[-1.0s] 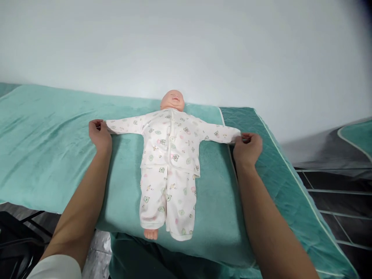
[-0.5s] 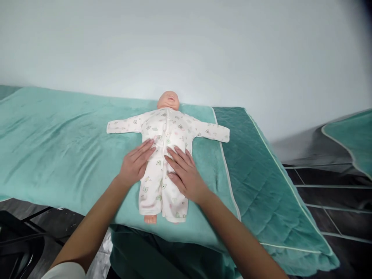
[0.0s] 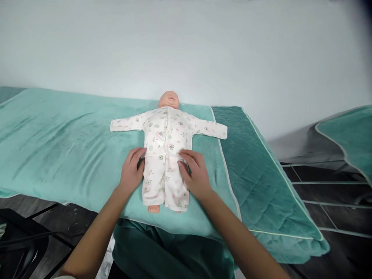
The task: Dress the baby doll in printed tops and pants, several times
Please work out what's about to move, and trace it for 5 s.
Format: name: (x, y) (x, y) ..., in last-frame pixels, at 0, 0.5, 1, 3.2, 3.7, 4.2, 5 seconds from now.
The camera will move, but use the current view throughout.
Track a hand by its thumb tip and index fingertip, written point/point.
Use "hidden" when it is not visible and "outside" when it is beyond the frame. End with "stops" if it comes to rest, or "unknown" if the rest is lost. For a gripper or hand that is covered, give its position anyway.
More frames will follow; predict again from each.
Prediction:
white baby garment with teal print: hidden hidden hidden outside (4, 242) (100, 173) (238, 157)
left hand: (142, 162)/(148, 152) (146, 188)/(155, 180) (149, 210)/(155, 205) (2, 257)/outside unknown
right hand: (181, 165)/(176, 156) (183, 195)/(180, 185) (185, 220)/(181, 217) unknown

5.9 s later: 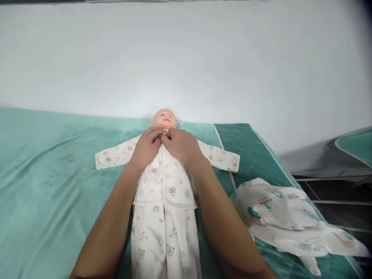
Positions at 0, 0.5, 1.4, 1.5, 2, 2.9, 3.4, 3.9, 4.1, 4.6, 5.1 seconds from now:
left hand: (159, 138)/(170, 133) (159, 138)/(170, 131) (162, 148)/(167, 147) (163, 148)/(167, 147) (166, 151)/(170, 148) (166, 172)/(168, 171) (168, 175)/(171, 169) (167, 172)/(169, 171) (166, 170)/(167, 171) (164, 168)/(166, 173) (170, 174)/(167, 172)
right hand: (164, 135)/(167, 142) (170, 133)/(173, 141) (163, 154)/(168, 157) (165, 153)/(168, 156) (174, 149)/(177, 152) (165, 179)/(169, 180) (174, 176)/(177, 184) (175, 172)/(174, 178) (175, 173)/(175, 178) (169, 177)/(168, 177) (173, 174)/(171, 176)

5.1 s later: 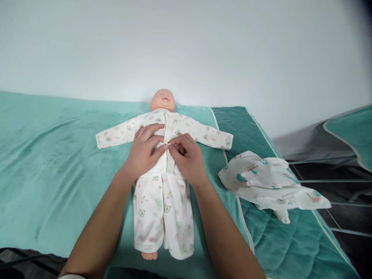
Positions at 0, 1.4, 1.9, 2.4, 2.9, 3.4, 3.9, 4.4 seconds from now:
white printed button-up baby top: (164, 140) (197, 142) (208, 145) (194, 148) (198, 138) (137, 148) (137, 150) (210, 142)
left hand: (168, 146)/(166, 145) (108, 132)/(101, 125) (138, 126)/(142, 118) (122, 125)/(126, 119) (123, 124)/(126, 120) (115, 127)/(121, 120) (120, 130)/(120, 117) (121, 132)/(124, 124)

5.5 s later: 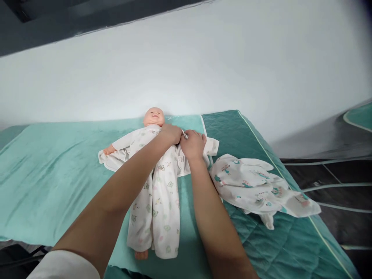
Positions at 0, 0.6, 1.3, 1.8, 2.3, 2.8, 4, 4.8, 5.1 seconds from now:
baby doll: (157, 151) (140, 153) (146, 154) (144, 150) stops
white printed button-up baby top: (183, 161) (176, 157) (182, 156) (186, 160) stops
white printed baby pants: (156, 194) (156, 194) (156, 194) (147, 196) (148, 194) (148, 197) (148, 200) (150, 191) (151, 194)
left hand: (177, 141)/(178, 139) (152, 134)/(156, 132) (162, 137)/(167, 135) (143, 137)/(148, 134) (133, 141)/(134, 139) (140, 145)/(136, 144) (129, 157)/(125, 163) (127, 162)/(126, 159) (129, 170)/(128, 170)
right hand: (184, 135)/(182, 134) (192, 134)/(189, 132) (206, 133)/(209, 124) (150, 138)/(151, 131) (144, 147)/(149, 136) (145, 149)/(150, 148) (163, 140)/(164, 145) (158, 162)/(163, 160) (152, 174)/(160, 166)

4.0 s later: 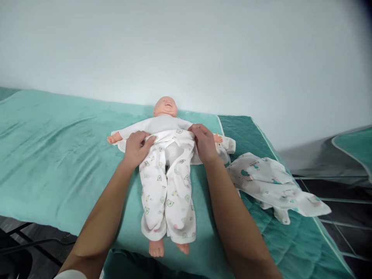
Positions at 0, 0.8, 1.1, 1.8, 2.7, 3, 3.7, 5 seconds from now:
white printed baby pants: (167, 186) (166, 179) (166, 183) (166, 183) (163, 203) (163, 208) (167, 247) outside
left hand: (154, 137)/(147, 144) (147, 144)/(147, 141) (149, 152)/(149, 152) (151, 160)/(148, 162) (153, 187)/(150, 180) (157, 247)/(155, 203) (144, 250)/(150, 211) (77, 185)/(43, 189)
right hand: (194, 125)/(191, 132) (182, 149)/(187, 147) (176, 159)/(182, 154) (180, 156)/(182, 155) (168, 232)/(177, 193) (167, 232)/(174, 193) outside/(180, 246) outside/(182, 255)

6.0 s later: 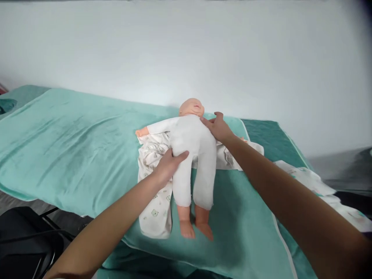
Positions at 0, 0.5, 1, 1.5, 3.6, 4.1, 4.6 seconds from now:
baby doll: (192, 140) (152, 118) (111, 117) (115, 120) stops
white printed button-up baby top: (224, 157) (224, 157) (224, 157) (196, 149) hidden outside hidden
white printed baby pants: (155, 194) (155, 194) (155, 194) (155, 190) hidden outside hidden
right hand: (200, 118)/(213, 112) (163, 101)/(170, 100) (130, 102)/(137, 101) (200, 131)/(200, 131) (163, 199)/(159, 193) (165, 191)/(164, 189) (238, 176)/(234, 176)

